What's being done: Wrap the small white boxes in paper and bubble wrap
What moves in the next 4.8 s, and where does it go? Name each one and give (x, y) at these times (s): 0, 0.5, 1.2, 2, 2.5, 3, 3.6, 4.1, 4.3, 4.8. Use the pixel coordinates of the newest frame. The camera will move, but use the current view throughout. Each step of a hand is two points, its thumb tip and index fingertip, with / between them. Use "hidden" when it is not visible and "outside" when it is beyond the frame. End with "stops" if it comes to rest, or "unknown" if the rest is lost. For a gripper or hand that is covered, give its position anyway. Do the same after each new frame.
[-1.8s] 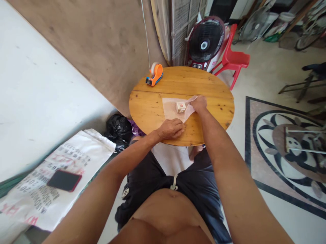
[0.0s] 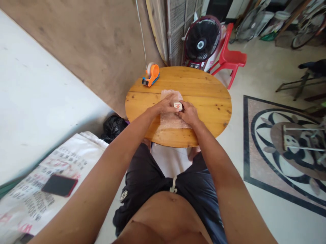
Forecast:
left hand: (178, 111)/(177, 96) (175, 102)/(177, 97) (172, 99)/(173, 96) (172, 96)/(171, 97) (172, 96)/(170, 97) (173, 99)/(172, 99) (173, 99)/(172, 98) (174, 100)/(173, 99) (174, 100)/(172, 99) (172, 100)/(169, 98)
right hand: (177, 113)/(179, 102) (178, 111)/(182, 100) (184, 95)/(182, 95) (186, 102)/(183, 94) (173, 101)/(172, 99) unknown

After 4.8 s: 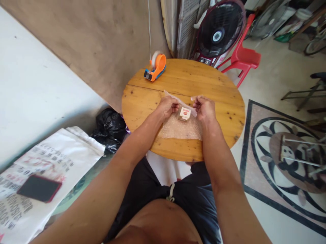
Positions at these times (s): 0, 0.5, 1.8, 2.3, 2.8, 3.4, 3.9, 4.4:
strip of clear tape: (194, 100) (225, 105) (227, 115) (198, 115) (197, 139) (206, 159) (209, 163) (208, 168)
left hand: (179, 102)/(176, 100) (179, 102)/(178, 101) (193, 108)/(186, 112) (199, 119)/(194, 123) (194, 137)/(191, 137) (211, 161)/(203, 160) (212, 165)/(207, 166) (213, 170)/(207, 169)
right hand: (197, 97)/(199, 99) (232, 100)/(233, 107) (222, 114)/(226, 116) (195, 115)/(198, 116) (196, 151)/(194, 137) (209, 165)/(206, 159) (211, 160)/(210, 163) (211, 169)/(207, 169)

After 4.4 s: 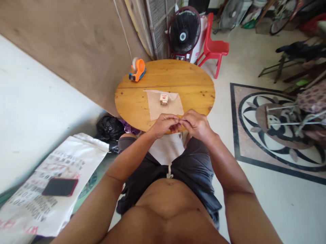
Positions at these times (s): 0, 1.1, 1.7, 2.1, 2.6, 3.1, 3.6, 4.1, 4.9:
strip of clear tape: (180, 122) (220, 113) (212, 111) (214, 111) (214, 113) (215, 109) (212, 107) (213, 107) (209, 102)
left hand: (182, 121)/(181, 124) (169, 153)/(169, 154) (166, 155)/(167, 155) (167, 156)/(167, 156) (168, 158)/(168, 157) (168, 159)/(168, 157) (170, 160)/(170, 158) (190, 151)/(191, 150) (199, 102)/(200, 99)
right hand: (180, 121)/(180, 124) (219, 110)/(219, 110) (212, 108)/(214, 110) (214, 107)/(216, 109) (214, 111)/(215, 111) (214, 109)/(215, 109) (210, 106)/(213, 105) (210, 105)/(214, 103) (205, 101)/(209, 98)

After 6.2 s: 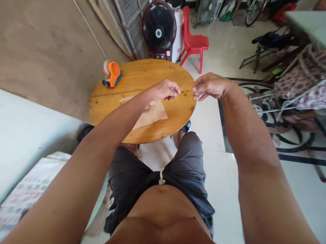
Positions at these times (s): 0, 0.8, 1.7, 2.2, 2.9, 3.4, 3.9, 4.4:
strip of clear tape: (195, 95) (177, 115) (169, 143) (172, 144) (169, 142) (168, 142) (161, 139) (143, 137)
left hand: (180, 96)/(180, 94) (174, 112)/(171, 116) (164, 141)/(168, 136) (166, 141)/(168, 135) (164, 140)/(165, 142) (161, 138)/(165, 140) (155, 138)/(157, 139) (144, 139)/(142, 141)
right hand: (189, 91)/(193, 90) (175, 118)/(180, 105) (174, 148)/(170, 135) (171, 141)/(173, 135) (168, 142)/(166, 133) (167, 142)/(172, 142) (163, 140)/(166, 141) (143, 139)/(147, 137)

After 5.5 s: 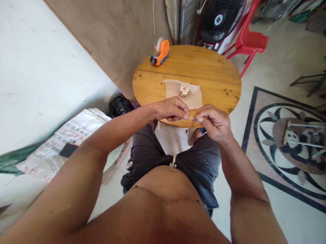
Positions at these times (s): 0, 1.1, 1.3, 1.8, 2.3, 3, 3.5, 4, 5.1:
strip of clear tape: (192, 119) (196, 112) (195, 115) (186, 126) (188, 117) (188, 114) (186, 105) (192, 101) (192, 110)
left hand: (192, 120)/(186, 119) (182, 118)/(182, 119) (181, 120)/(178, 122) (185, 124)/(184, 125) (183, 120)/(184, 122) (183, 117)/(188, 116) (177, 107)/(184, 109) (184, 98)/(193, 99) (193, 106)/(190, 108)
right hand: (197, 119)/(195, 121) (205, 108)/(205, 112) (203, 113)/(204, 117) (205, 122)/(208, 116) (186, 121)/(184, 116) (189, 120)/(188, 117) (185, 111)/(188, 110) (189, 104)/(194, 108) (193, 111)/(194, 113)

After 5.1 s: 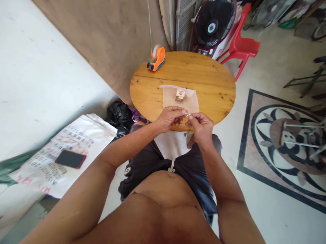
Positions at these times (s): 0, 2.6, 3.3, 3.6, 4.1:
strip of clear tape: (188, 115) (188, 91) (182, 90) (182, 92) (181, 93)
right hand: (189, 116)/(190, 117) (188, 88)/(191, 93) (178, 87)/(185, 89) (179, 89)/(185, 90) (180, 90)/(183, 91)

